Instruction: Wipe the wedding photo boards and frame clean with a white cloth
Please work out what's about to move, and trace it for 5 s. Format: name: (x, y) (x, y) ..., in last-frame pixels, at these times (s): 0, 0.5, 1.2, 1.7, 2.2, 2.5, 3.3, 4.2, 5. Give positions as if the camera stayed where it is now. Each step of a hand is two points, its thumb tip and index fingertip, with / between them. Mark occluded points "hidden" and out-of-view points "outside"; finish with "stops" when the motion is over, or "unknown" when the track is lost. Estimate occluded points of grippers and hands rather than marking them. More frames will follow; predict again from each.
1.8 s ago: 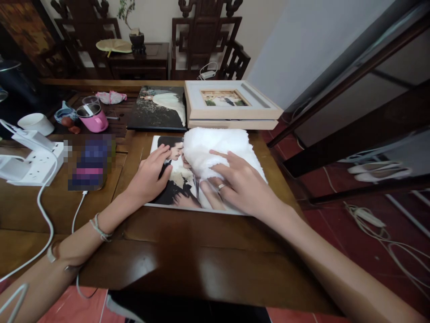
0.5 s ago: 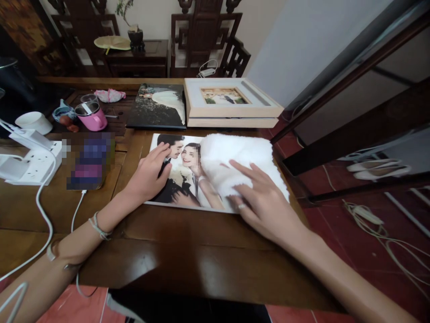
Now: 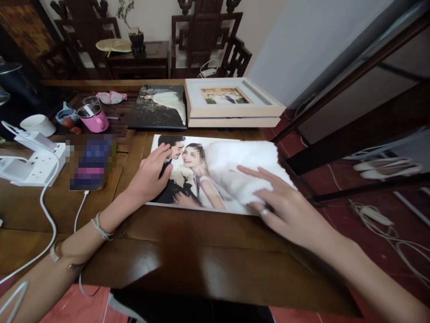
white fluffy cloth: (247, 170) (244, 191) (239, 167) (247, 170) (238, 160) (246, 164) (242, 148) (236, 149) (227, 170)
left hand: (171, 166)/(174, 152) (177, 160)/(181, 147) (178, 166)/(181, 153) (179, 165)/(184, 152) (174, 169)/(178, 155) (174, 167)/(178, 153) (174, 173)/(176, 158) (179, 173)/(182, 158) (176, 166)/(179, 152)
right hand: (252, 200)/(253, 210) (248, 227)/(245, 243) (238, 196)/(233, 204) (242, 201)/(235, 207) (238, 183)/(232, 188) (240, 190)/(237, 197) (240, 170)/(239, 176) (234, 170)/(227, 171) (235, 197)/(226, 204)

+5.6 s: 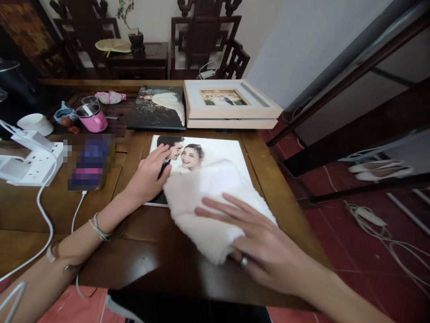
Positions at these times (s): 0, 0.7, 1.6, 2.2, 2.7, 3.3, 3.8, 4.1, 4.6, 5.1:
white fluffy cloth: (216, 205) (226, 189) (226, 188) (220, 198) (224, 162) (225, 185) (210, 163) (230, 161) (239, 206) (238, 168)
left hand: (170, 167)/(174, 153) (171, 170)/(175, 156) (170, 169)/(173, 156) (171, 167)/(175, 154) (169, 177)/(172, 161) (168, 171)/(170, 157) (172, 181)/(175, 163) (164, 182)/(168, 165) (171, 169)/(174, 155) (166, 178)/(168, 162)
right hand: (237, 244)/(229, 262) (225, 222)/(222, 233) (230, 220)/(226, 231) (224, 233)/(218, 244) (214, 188)/(207, 186) (235, 216)/(229, 226) (204, 190)/(191, 187) (233, 184)/(233, 192) (251, 240)/(247, 255) (236, 194)/(234, 200)

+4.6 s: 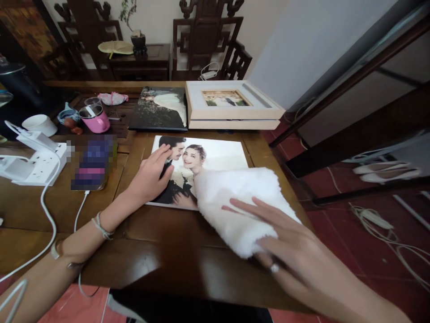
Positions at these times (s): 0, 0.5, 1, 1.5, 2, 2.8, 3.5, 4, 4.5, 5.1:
white fluffy cloth: (245, 206) (244, 166) (240, 184) (244, 175) (237, 171) (229, 190) (227, 211) (226, 158) (220, 199) (226, 174)
left hand: (172, 167)/(175, 152) (167, 176)/(169, 160) (166, 169)/(168, 153) (168, 172)/(171, 155) (167, 175)/(170, 158) (172, 168)/(176, 152) (171, 164)/(175, 149) (171, 180)/(175, 162) (169, 166)/(173, 150) (173, 171)/(176, 155)
right hand: (258, 243)/(255, 260) (241, 193)/(240, 200) (248, 217)/(248, 227) (242, 207)/(240, 217) (238, 198)/(235, 203) (237, 224)/(231, 235) (239, 258)/(231, 273) (214, 184)/(206, 182) (231, 237)/(225, 251) (220, 210)/(213, 215)

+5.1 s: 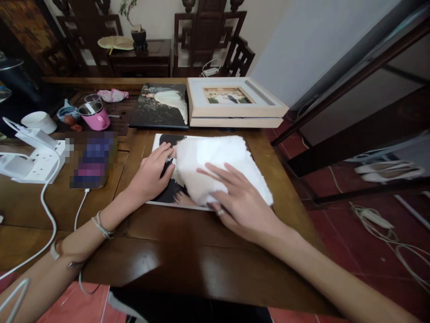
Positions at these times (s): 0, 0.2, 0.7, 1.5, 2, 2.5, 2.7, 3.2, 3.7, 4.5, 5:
white fluffy cloth: (220, 168) (219, 185) (216, 157) (217, 157) (227, 177) (204, 148) (215, 152) (242, 196) (235, 148) (227, 151) (213, 185)
left hand: (172, 166)/(175, 151) (170, 162)/(175, 147) (175, 171)/(177, 155) (171, 162)/(177, 146) (161, 156)/(167, 146) (174, 176)/(178, 160) (168, 176)/(173, 160) (173, 162)/(176, 149) (165, 175)/(170, 160) (168, 175)/(172, 159) (167, 165)/(176, 149)
right hand: (214, 200)/(208, 205) (221, 216)/(218, 228) (207, 182)/(198, 178) (207, 183)/(197, 179) (238, 209)/(232, 220) (195, 170)/(184, 169) (212, 171)/(201, 174) (242, 227)/(241, 241) (225, 168)/(219, 169) (217, 172)/(210, 171) (215, 217)/(210, 227)

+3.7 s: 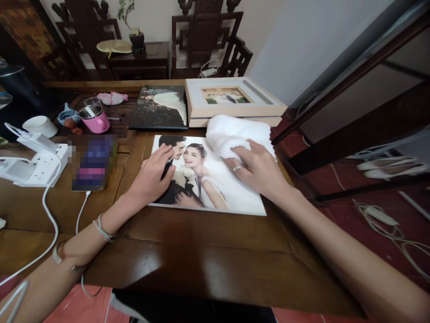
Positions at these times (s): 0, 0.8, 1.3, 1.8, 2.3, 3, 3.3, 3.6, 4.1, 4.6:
white fluffy cloth: (240, 139) (232, 142) (219, 174) (234, 149) (224, 159) (221, 177) (242, 152) (240, 162) (230, 150) (225, 176)
left hand: (173, 167)/(177, 153) (175, 166)/(179, 152) (174, 158)/(182, 142) (176, 162)/(180, 149) (174, 157)/(177, 144) (177, 145)/(182, 136) (176, 159)/(180, 151) (173, 154)/(176, 143) (174, 161)/(178, 149) (175, 154)/(178, 142)
right hand: (230, 158)/(224, 160) (223, 163)/(216, 162) (223, 203)/(219, 213) (223, 172)/(217, 173) (228, 184)/(222, 193) (227, 207)/(223, 218) (246, 175)/(246, 183) (232, 192)/(229, 202) (233, 173)/(230, 178) (229, 206)/(230, 220)

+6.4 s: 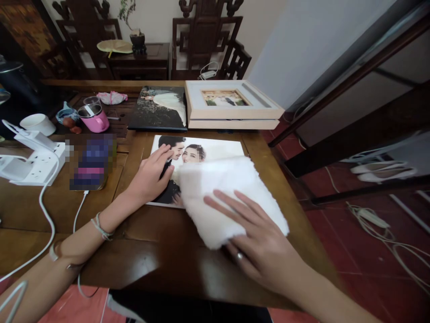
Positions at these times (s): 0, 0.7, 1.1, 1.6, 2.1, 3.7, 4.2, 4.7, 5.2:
white fluffy cloth: (229, 198) (231, 160) (235, 215) (214, 159) (235, 190) hidden (270, 234) (316, 167) (252, 187)
white wedding photo board with yellow stand: (198, 158) (198, 158) (198, 158) (198, 158) (198, 158) hidden (223, 166) (196, 181) (197, 187)
left hand: (172, 167)/(177, 153) (163, 180)/(168, 165) (168, 168)/(172, 154) (160, 173)/(167, 160) (160, 170)/(164, 152) (170, 181)/(177, 182) (138, 153)/(147, 154) (129, 152)/(138, 154) (135, 156)/(137, 161)
right hand: (231, 234)/(231, 250) (222, 186)/(217, 189) (248, 252)/(252, 271) (201, 186)/(193, 181) (247, 223)/(243, 234) unknown

